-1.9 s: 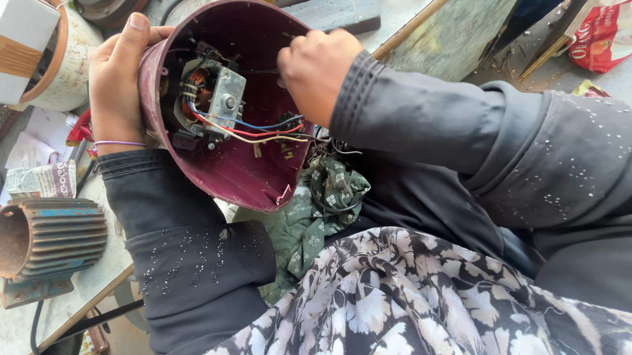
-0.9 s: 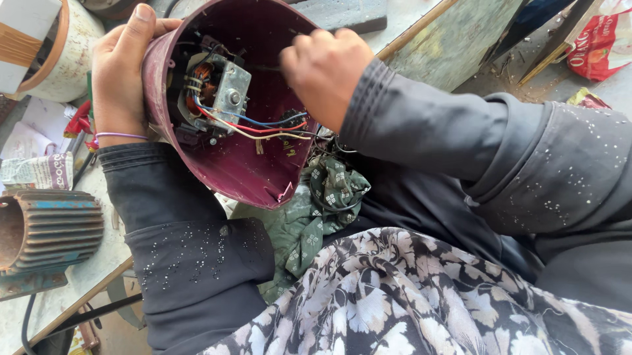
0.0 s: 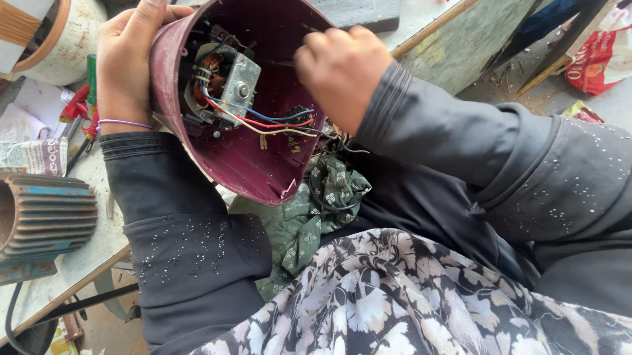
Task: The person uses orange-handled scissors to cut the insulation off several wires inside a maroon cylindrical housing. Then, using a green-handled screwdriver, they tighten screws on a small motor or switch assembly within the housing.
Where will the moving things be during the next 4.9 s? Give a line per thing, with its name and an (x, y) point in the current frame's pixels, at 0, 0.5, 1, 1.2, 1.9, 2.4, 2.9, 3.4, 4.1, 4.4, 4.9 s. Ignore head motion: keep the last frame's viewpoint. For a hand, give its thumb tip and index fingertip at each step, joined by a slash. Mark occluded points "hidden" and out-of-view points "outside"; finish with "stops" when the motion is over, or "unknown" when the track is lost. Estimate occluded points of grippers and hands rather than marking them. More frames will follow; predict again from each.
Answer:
right hand: (309, 84)/(316, 66) (312, 82)/(307, 63) (323, 79)/(302, 51) (327, 79)/(310, 46) (325, 85)/(315, 60) (328, 88)/(319, 63) (321, 84)/(322, 69) (318, 75)/(318, 55) (312, 86)/(313, 72) (304, 83)/(319, 74) (314, 90)/(318, 78)

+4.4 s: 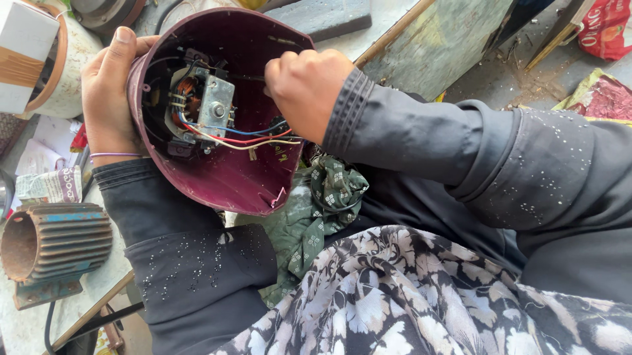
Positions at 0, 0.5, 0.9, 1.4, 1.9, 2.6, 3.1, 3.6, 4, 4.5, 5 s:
left hand: (118, 35)/(159, 41) (116, 37)/(160, 41) (116, 38)/(159, 43) (115, 43)/(149, 48) (118, 36)/(150, 46) (105, 42)/(138, 45) (90, 55)/(127, 53) (104, 47)/(133, 49) (120, 34)/(146, 43) (123, 33)/(154, 44) (121, 35)/(155, 42)
right hand: (274, 91)/(288, 80) (284, 97)/(287, 85) (285, 99)/(281, 79) (282, 102)/(259, 74) (284, 103)/(265, 80) (270, 92)/(256, 62) (266, 92)/(258, 66) (236, 63)/(232, 49) (227, 72)/(219, 55) (215, 79)/(194, 52) (230, 81)/(215, 56)

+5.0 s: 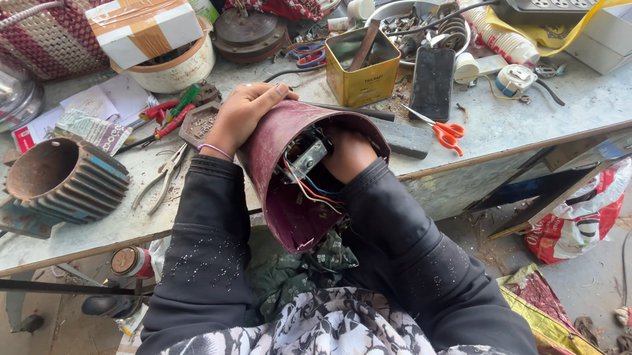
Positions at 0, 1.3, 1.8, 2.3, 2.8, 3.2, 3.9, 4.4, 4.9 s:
green-handled screwdriver: hidden hidden hidden (361, 176) (433, 139) (322, 311) (338, 259) (316, 217) (316, 219)
left hand: (284, 89)/(292, 100) (283, 88)/(294, 100) (286, 91)/(296, 103) (277, 91)/(289, 102) (278, 89)/(289, 99) (272, 93)/(286, 102) (263, 85)/(275, 98) (301, 88)/(303, 106) (293, 93)/(301, 103)
right hand: (319, 149)/(318, 127) (325, 159)/(329, 123) (321, 161)/(324, 141) (357, 186)/(362, 181) (417, 139)/(414, 127) (339, 332)/(318, 307) (353, 280)/(346, 249) (324, 232)/(313, 204) (325, 233)/(314, 205)

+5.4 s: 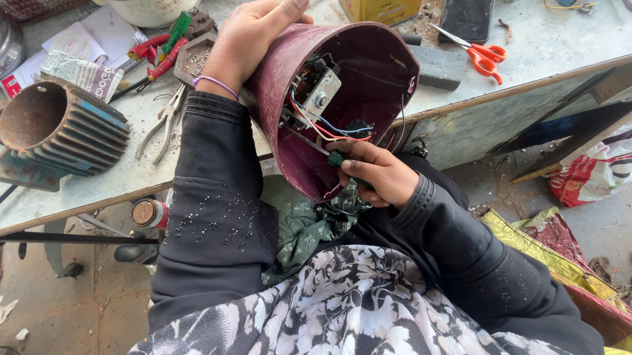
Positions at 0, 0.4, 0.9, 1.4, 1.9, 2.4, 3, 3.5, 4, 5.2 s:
green-handled screwdriver: (332, 157) (329, 158) (321, 141) (316, 151) (316, 149) (330, 159) (326, 154) (327, 150) (323, 155) (315, 148)
left hand: (296, 3)/(303, 25) outside/(303, 23) outside/(305, 20) outside/(302, 24) (285, 9)/(298, 24) outside/(304, 27) outside/(297, 23) outside/(295, 21) outside/(292, 23) outside/(287, 26)
right hand: (348, 166)/(329, 146) (329, 161)/(318, 140) (331, 180)/(314, 138) (331, 179)/(314, 145) (340, 174)/(318, 145) (333, 170)/(323, 141) (336, 176)/(324, 142) (337, 172)/(328, 148) (326, 170)/(315, 140) (333, 165)/(320, 144)

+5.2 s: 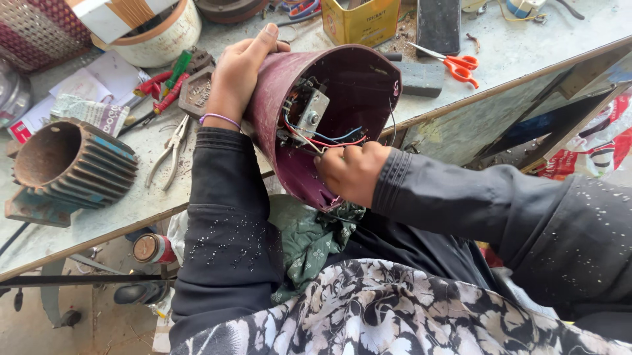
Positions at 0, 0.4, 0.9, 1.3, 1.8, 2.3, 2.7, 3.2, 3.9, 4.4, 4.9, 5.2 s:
maroon motor housing: (321, 120) (324, 118) (325, 119) (329, 120) (325, 121) (322, 112) (321, 113) (318, 111) (313, 112) (318, 112) (317, 112) (313, 110)
green-handled screwdriver: (317, 155) (325, 154) (328, 164) (329, 170) (328, 164) (320, 157) (325, 166) (323, 164) (325, 154) (328, 159) (320, 157) (317, 149)
left hand: (269, 28)/(283, 51) (268, 28)/(284, 50) (270, 30)/(287, 51) (275, 29)/(289, 51) (268, 31)/(285, 51) (260, 25)/(278, 47) (262, 31)/(278, 52) (258, 25)/(273, 46) (251, 30)/(271, 49) (254, 28)/(274, 49) (253, 27)/(273, 47) (247, 25)/(268, 46)
right hand: (336, 169)/(322, 151) (334, 167)/(340, 151) (340, 178)/(327, 150) (335, 178)/(320, 154) (339, 181)/(322, 152) (345, 185)/(322, 155) (327, 175)/(315, 132) (339, 187)/(315, 169) (329, 167)/(328, 143) (343, 177)/(321, 154) (339, 178)/(324, 159) (342, 175)/(324, 149)

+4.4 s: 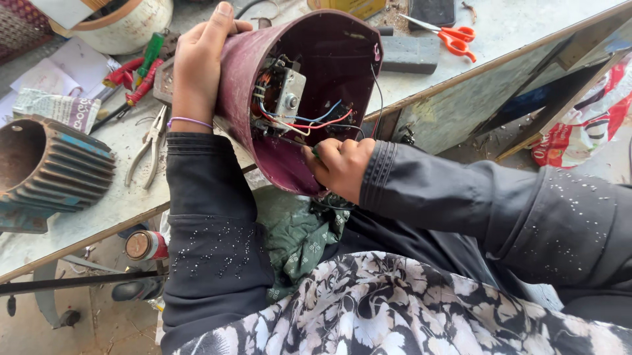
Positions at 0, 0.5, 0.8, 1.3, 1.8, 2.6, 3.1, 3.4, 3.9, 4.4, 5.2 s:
maroon motor housing: (298, 99) (296, 99) (292, 96) (295, 97) (292, 99) (295, 98) (290, 95) (281, 96) (274, 92) (289, 100) (285, 97)
green-handled screwdriver: (311, 149) (303, 147) (299, 139) (306, 145) (308, 142) (318, 143) (311, 149) (318, 142) (308, 147) (309, 147) (310, 139)
left hand: (219, 7)/(246, 30) (217, 6)/(244, 28) (211, 4)/(239, 27) (212, 8)/(241, 29) (208, 9)/(237, 29) (212, 11)/(242, 31) (197, 10)/(234, 28) (172, 44)/(211, 41) (167, 58)/(192, 52) (269, 25)/(280, 5) (258, 28)/(277, 4)
right hand: (328, 167)/(304, 145) (324, 168)/(308, 149) (327, 165)/(307, 138) (334, 168)/(313, 138) (315, 155)/(331, 141) (328, 156)/(338, 144) (335, 174)/(318, 152) (336, 158)/(326, 129) (330, 160)/(313, 136) (330, 166)/(311, 135) (334, 150)/(323, 128)

